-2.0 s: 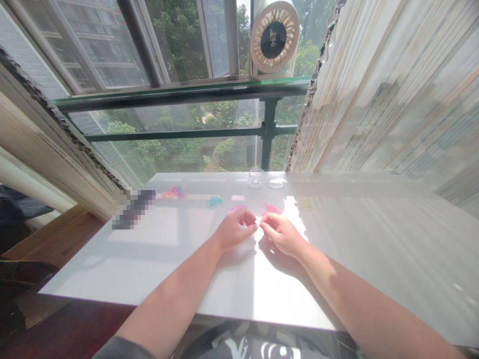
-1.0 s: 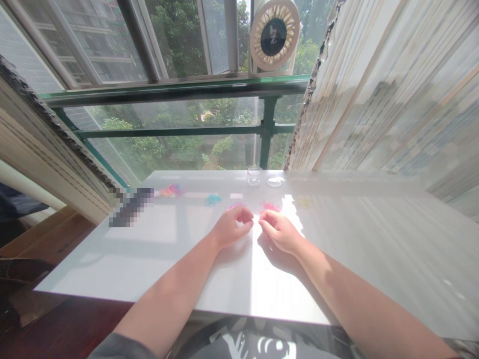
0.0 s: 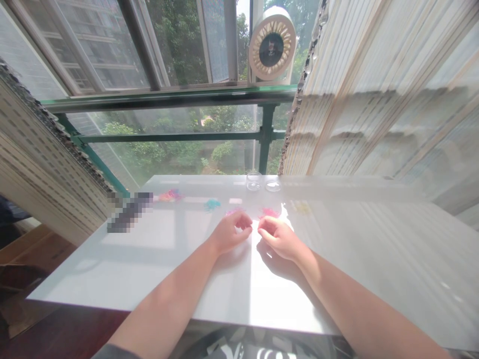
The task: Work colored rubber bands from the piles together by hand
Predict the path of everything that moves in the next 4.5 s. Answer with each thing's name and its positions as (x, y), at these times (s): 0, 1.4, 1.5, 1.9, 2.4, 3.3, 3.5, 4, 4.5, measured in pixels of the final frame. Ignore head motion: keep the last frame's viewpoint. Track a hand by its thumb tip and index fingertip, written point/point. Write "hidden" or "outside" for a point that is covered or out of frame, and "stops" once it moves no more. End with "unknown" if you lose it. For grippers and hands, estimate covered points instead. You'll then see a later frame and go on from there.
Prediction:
left hand: (249, 230)/(251, 228) (250, 230)/(251, 234) (249, 230)/(251, 234) (251, 234)/(252, 237) (251, 236)/(250, 238) (248, 231)/(246, 233) stops

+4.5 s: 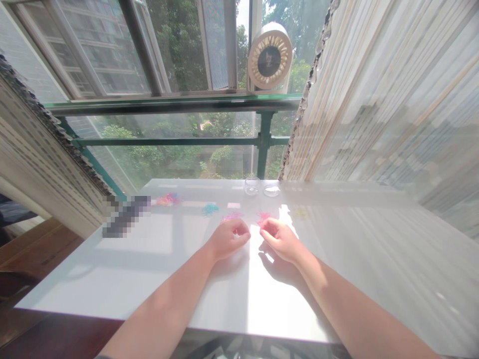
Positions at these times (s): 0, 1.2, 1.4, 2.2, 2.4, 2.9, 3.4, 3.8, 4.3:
right hand: (262, 232)/(261, 235) (259, 235)/(260, 239) (260, 235)/(260, 239) (258, 237)/(257, 239) (257, 239)/(256, 241) (258, 238)/(256, 239) (260, 235)/(258, 238) (262, 236)/(257, 238) (258, 241)/(257, 242)

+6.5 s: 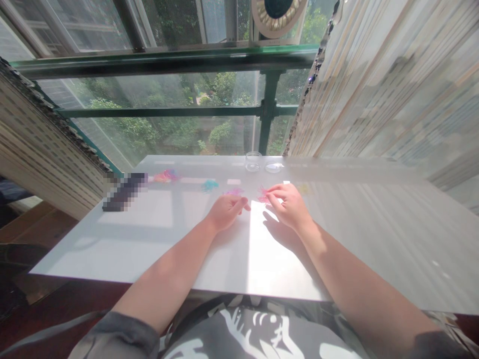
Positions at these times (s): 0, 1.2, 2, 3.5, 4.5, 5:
small tangle of colored rubber bands: hidden hidden hidden (163, 184) (256, 207) (257, 207)
left hand: (246, 199)/(249, 212) (248, 202)/(252, 210) (247, 206)/(248, 209) (164, 185)/(166, 186) (252, 209)/(257, 208) (254, 209)/(256, 209)
right hand: (269, 194)/(264, 201) (265, 201)/(260, 210) (264, 202)/(276, 218) (267, 215)/(263, 220) (260, 208)/(257, 213) (262, 209)/(259, 214)

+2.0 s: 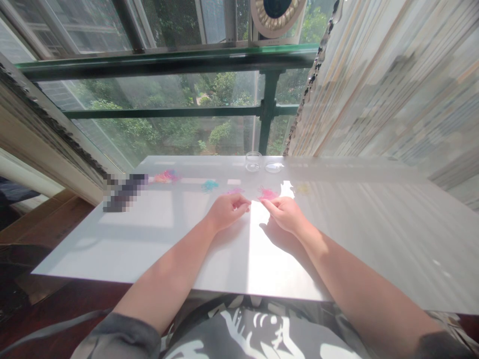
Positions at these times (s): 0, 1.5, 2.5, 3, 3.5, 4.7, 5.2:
small tangle of colored rubber bands: hidden (163, 184) (256, 207) stops
left hand: (247, 206)/(248, 209) (164, 185)/(165, 186) (252, 209)/(257, 208) stops
right hand: (264, 202)/(276, 218) (267, 215)/(263, 219) (260, 207)/(256, 212) (261, 209)/(259, 214) stops

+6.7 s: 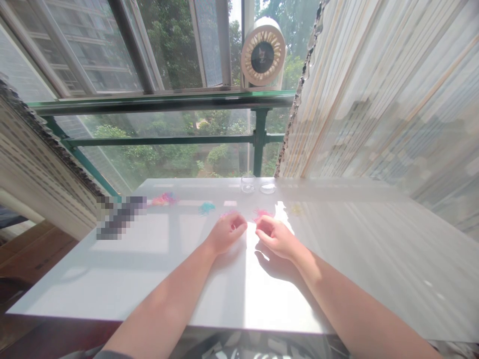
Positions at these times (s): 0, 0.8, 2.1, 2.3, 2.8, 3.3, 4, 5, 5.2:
right hand: (259, 233)/(259, 235) (261, 240)/(265, 239) (262, 240)/(267, 239) (260, 235)/(265, 236) (258, 234)/(258, 236) stops

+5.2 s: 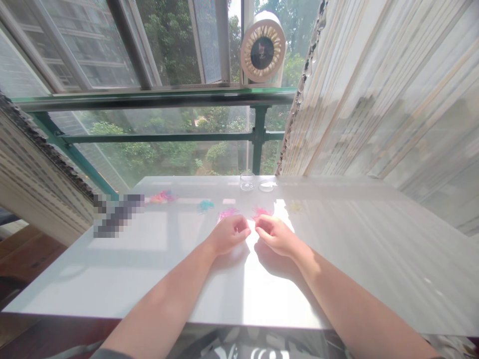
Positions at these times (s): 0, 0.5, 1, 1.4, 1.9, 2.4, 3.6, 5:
yellow rubber band: hidden hidden hidden (257, 227) (287, 207) (295, 207) hidden hidden
right hand: (260, 231)/(259, 235) (260, 229)/(259, 231) (261, 229)/(259, 232) (260, 229)/(259, 232) (292, 209)/(290, 211) (299, 208)/(296, 211) (308, 198)/(302, 198) (262, 249)/(273, 246)

